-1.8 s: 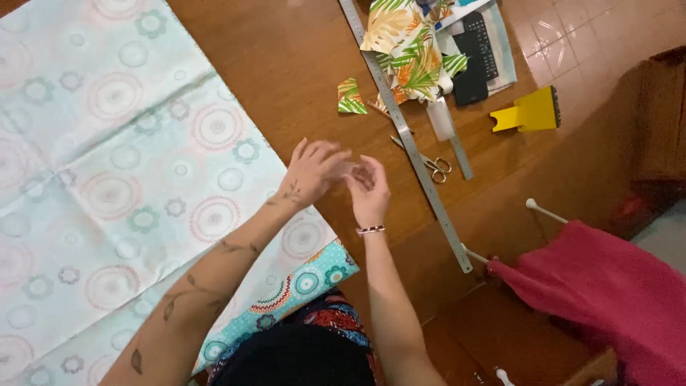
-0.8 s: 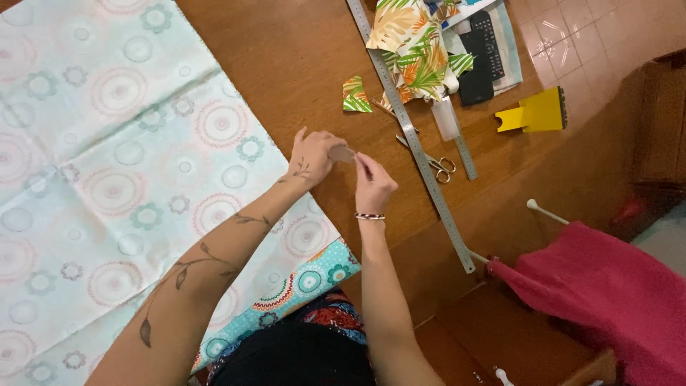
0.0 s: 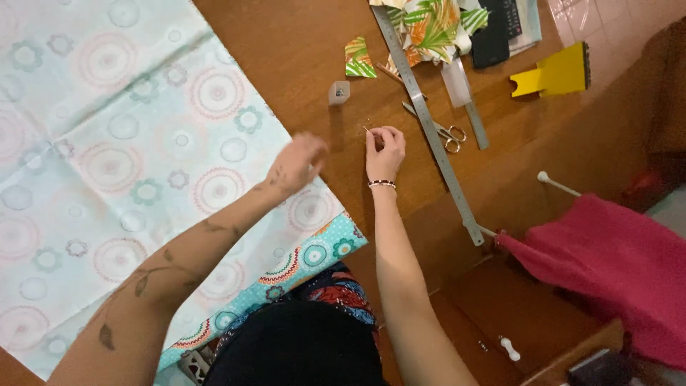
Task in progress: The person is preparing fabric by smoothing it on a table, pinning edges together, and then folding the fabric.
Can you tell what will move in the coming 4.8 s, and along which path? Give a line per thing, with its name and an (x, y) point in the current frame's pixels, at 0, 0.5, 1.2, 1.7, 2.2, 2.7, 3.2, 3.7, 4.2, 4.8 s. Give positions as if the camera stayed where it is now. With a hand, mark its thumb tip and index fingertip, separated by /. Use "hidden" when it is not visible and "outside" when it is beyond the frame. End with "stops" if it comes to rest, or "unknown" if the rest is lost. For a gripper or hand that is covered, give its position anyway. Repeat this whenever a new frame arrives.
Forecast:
light turquoise fabric with circle pattern: (107, 166) (103, 165) (94, 167) (92, 171) (93, 175) (79, 203) (66, 240) (61, 239) (72, 246) (135, 203)
left hand: (324, 160)/(327, 142) (322, 191)/(326, 183) (317, 190)/(321, 183) (325, 191)/(327, 190) (321, 191)/(326, 195) (258, 252)/(256, 233) (201, 276)/(179, 260) (116, 338)/(82, 346) (103, 348)/(54, 382) (72, 384)/(75, 379)
right hand: (367, 133)/(370, 133) (331, 211)/(334, 207) (328, 213)/(330, 212) (327, 208)/(329, 206) (320, 207)/(338, 209) (322, 208)/(324, 198) (209, 280)/(188, 264) (218, 274)/(204, 243) (222, 257)/(212, 236) (371, 147)/(385, 140)

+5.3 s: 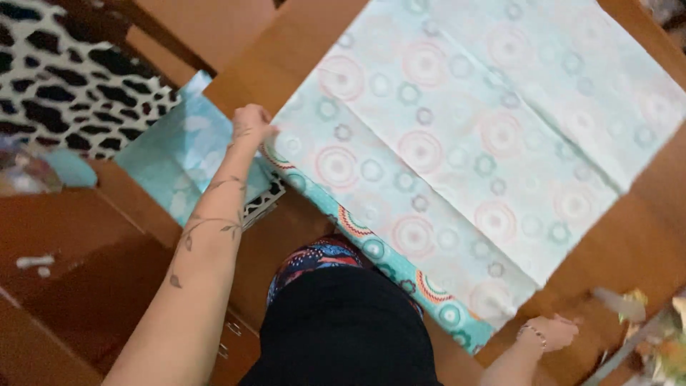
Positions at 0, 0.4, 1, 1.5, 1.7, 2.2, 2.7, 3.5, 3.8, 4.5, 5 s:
light turquoise fabric with circle pattern: (477, 139) (466, 124) (439, 109) (439, 106) (438, 109) (456, 110) (444, 134) (446, 139) (458, 125) (473, 104) (473, 111)
left hand: (280, 129)/(272, 124) (272, 130)/(269, 128) (271, 122)/(270, 122) (275, 126)/(276, 123) (279, 127)/(279, 124) (265, 119)/(260, 103) (333, 153)/(324, 122) (364, 172)/(367, 144) (419, 219)/(434, 204) (450, 165)/(465, 140) (511, 114)/(534, 87)
right hand: (553, 322)/(561, 320) (346, 168)/(343, 159) (285, 136)/(289, 135) (288, 134)/(287, 133) (285, 134)/(288, 130) (311, 148)/(314, 144) (400, 234)/(421, 216) (453, 275)/(487, 280) (413, 221)/(431, 203) (488, 216)/(520, 214) (522, 166)/(557, 155)

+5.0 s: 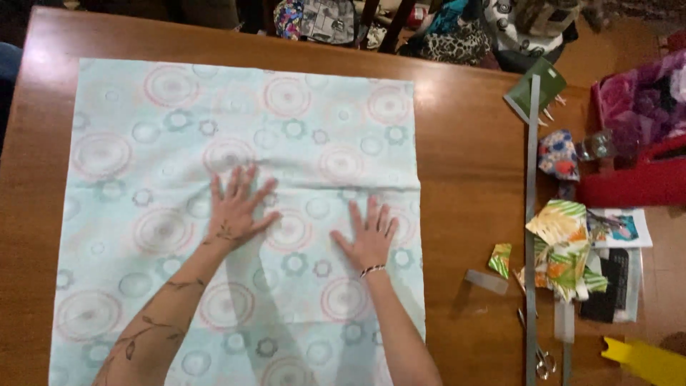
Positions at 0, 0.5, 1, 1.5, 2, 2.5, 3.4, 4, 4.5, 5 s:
light turquoise fabric with circle pattern: (244, 238) (242, 230) (252, 226) (250, 224) (250, 222) (248, 224) (244, 222) (245, 214) (243, 216) (240, 221)
left hand: (277, 216)/(276, 182) (259, 107)/(242, 77) (246, 75)/(242, 71) (242, 71)/(235, 70) (230, 66)/(228, 72) (236, 65)/(231, 68) (257, 77)/(262, 65) (169, 77)/(118, 45) (174, 76)/(117, 45) (331, 90)/(330, 90)
right hand: (334, 234)/(351, 204) (364, 128)/(387, 107) (392, 85)/(400, 81) (396, 83)/(403, 84) (394, 86)/(402, 83) (398, 83)/(398, 81) (389, 83)/(392, 84) (398, 81)/(406, 85) (405, 81)/(414, 92) (402, 82)/(410, 83)

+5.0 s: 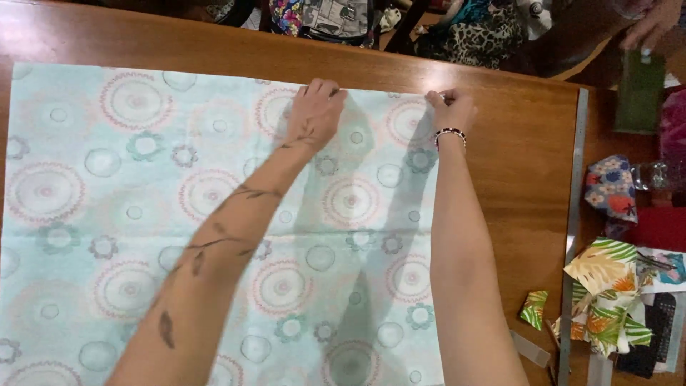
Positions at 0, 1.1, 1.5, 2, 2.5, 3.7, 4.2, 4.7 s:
light turquoise fabric with circle pattern: (227, 268) (228, 265) (229, 269) (237, 270) (235, 268) (240, 261) (240, 268) (253, 286)
left hand: (340, 105)/(338, 104) (352, 88)/(357, 90) (351, 86)/(355, 84) (183, 91)/(140, 53) (123, 94)/(23, 50) (428, 371)/(441, 337) (371, 349)/(378, 299) outside
right hand: (428, 94)/(438, 97) (388, 88)/(383, 82) (395, 108)/(426, 86) (393, 111)/(425, 89) (391, 109)/(429, 88) (380, 107)/(430, 85) (384, 112)/(431, 91) (433, 200)/(441, 179)

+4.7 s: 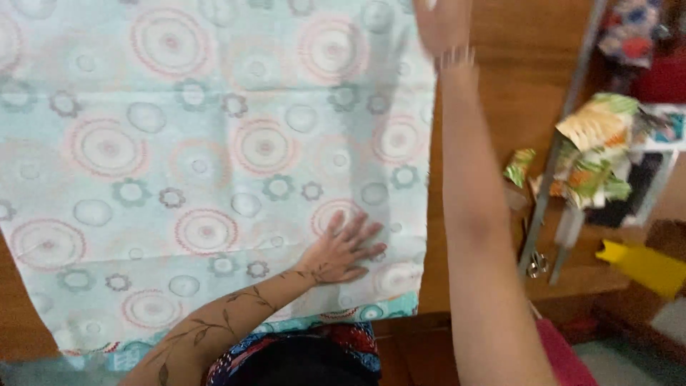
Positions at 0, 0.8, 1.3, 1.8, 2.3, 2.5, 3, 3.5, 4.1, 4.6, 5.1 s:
light turquoise fabric with circle pattern: (220, 139) (233, 203) (255, 222) (263, 221) (241, 205) (242, 208) (232, 203) (258, 200) (218, 213) (239, 205) (216, 212)
left hand: (369, 271)/(389, 247) (374, 287)/(399, 265) (385, 307)/(414, 277) (397, 314)/(424, 296) (398, 301)/(419, 285) (400, 303)/(419, 281) (401, 312)/(415, 289) (318, 289)/(314, 267) (124, 308)/(61, 320) (157, 296)/(95, 298) (176, 274)/(137, 256)
right hand: (406, 27)/(419, 3) (413, 282)/(417, 284) (421, 314)/(427, 315) (416, 295)/(419, 293) (411, 289)/(414, 290) (412, 286)/(415, 286) (411, 282)/(415, 281) (378, 297)/(390, 281) (374, 297)/(388, 275) (351, 275)/(366, 260) (343, 265)/(370, 246)

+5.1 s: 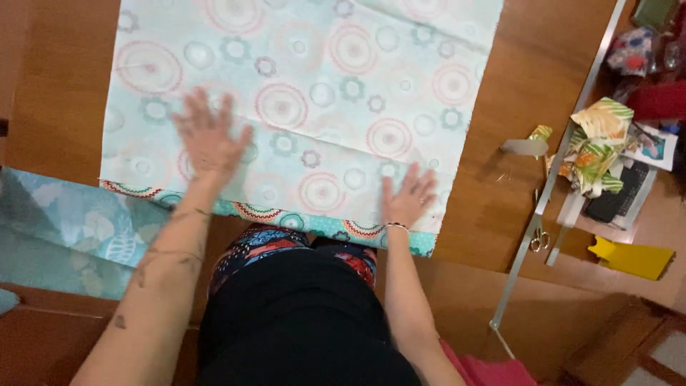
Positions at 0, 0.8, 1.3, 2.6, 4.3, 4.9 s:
light turquoise fabric with circle pattern: (305, 80) (308, 34) (314, 17) (311, 19) hidden (336, 26)
small bunch of sewing pins: (504, 177) (504, 177) (504, 177) hidden (513, 165) (516, 141)
left hand: (252, 125)/(230, 92) (250, 25)/outside outside outside unknown
right hand: (384, 178)/(413, 163) (406, 103)/(438, 91) (372, 22)/outside outside (498, 172)/(498, 179) (490, 102)/(484, 107)

